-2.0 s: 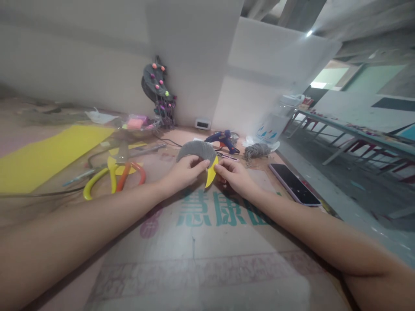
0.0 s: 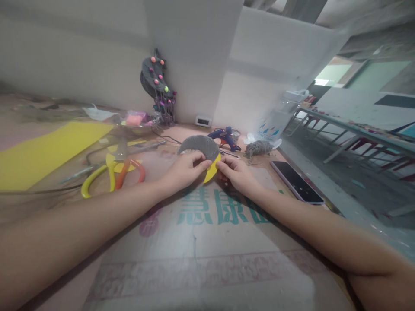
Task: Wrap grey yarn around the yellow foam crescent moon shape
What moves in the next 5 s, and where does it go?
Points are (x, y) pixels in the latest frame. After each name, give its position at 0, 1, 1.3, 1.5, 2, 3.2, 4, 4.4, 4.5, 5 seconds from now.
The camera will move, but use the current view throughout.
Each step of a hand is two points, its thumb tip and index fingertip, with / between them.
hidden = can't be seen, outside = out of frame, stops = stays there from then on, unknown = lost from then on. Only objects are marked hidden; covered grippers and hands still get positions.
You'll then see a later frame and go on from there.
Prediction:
yellow foam crescent partly wrapped in grey yarn: (209, 148) (203, 154) (205, 157) (200, 153) (201, 149) (201, 152) stops
small pink-handled thread snips: (230, 154) (230, 154) (230, 154) (230, 154) (226, 153) (232, 150) (226, 164) (226, 167) stops
left hand: (212, 161)/(203, 170) (210, 157)/(209, 158) (214, 162)/(209, 149) (209, 152)/(200, 149) (212, 158)/(205, 152) (209, 156)/(205, 155) (209, 153)/(209, 149) (209, 154)/(209, 153) stops
right hand: (215, 161)/(220, 171) (213, 165)/(220, 175) (215, 162)/(220, 172) (225, 150)/(227, 160) (230, 156)/(223, 151) (234, 158)/(225, 157) (230, 168)/(222, 165) (228, 169)/(221, 167) stops

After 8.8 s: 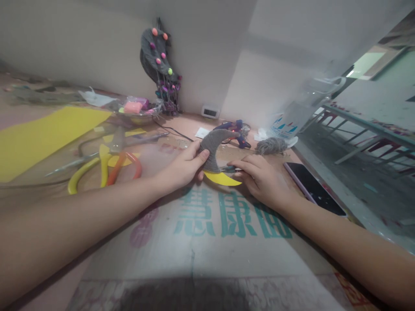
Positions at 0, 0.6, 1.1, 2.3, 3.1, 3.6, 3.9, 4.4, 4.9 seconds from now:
yellow foam crescent partly wrapped in grey yarn: (209, 149) (210, 151) (210, 151) (212, 153) (213, 154) stops
left hand: (213, 152)/(214, 151) (215, 153)/(216, 152) (215, 154)/(214, 156) (216, 155)/(216, 155) (216, 157)/(218, 155) stops

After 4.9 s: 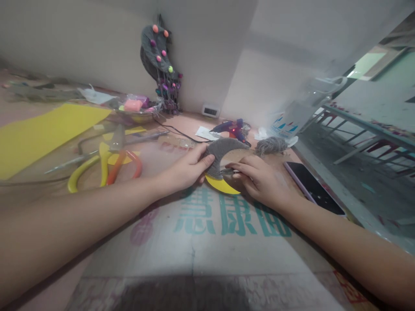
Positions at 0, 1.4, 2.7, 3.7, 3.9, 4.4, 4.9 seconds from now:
yellow foam crescent partly wrapped in grey yarn: (215, 155) (213, 152) (213, 154) (209, 147) (208, 149) (214, 152) (215, 155)
small pink-handled thread snips: (231, 171) (231, 171) (231, 171) (245, 184) (246, 193) (239, 203) (246, 205)
left hand: (217, 157)/(220, 156) (218, 154)/(220, 152) (218, 155)/(220, 154) (222, 156)/(218, 147) (223, 159)/(218, 151) (219, 158)/(216, 162) (222, 166)/(217, 148)
right hand: (235, 174)/(227, 168) (237, 172)/(229, 170) (235, 174)/(228, 170) (235, 188)/(237, 181) (234, 184)/(237, 188) (237, 187)/(234, 194) (236, 190)/(234, 195)

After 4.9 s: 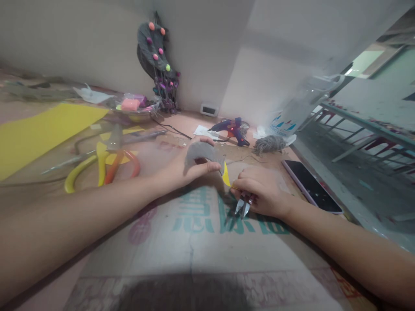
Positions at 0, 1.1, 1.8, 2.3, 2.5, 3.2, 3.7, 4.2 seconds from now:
small pink-handled thread snips: (244, 203) (229, 170) stops
right hand: (234, 189)/(232, 194) (232, 174)/(226, 168) (231, 175)/(226, 172) stops

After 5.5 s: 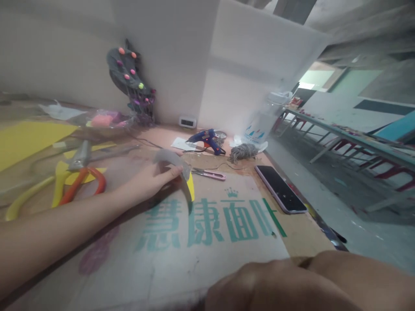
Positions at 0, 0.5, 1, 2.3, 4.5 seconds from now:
yellow foam crescent partly wrapped in grey yarn: (178, 162) (180, 163) (182, 164) (181, 165) (190, 166)
left hand: (182, 169)/(185, 163) (182, 169)/(184, 163) (185, 169)/(185, 169) (184, 171)/(186, 168) (190, 175)/(175, 187)

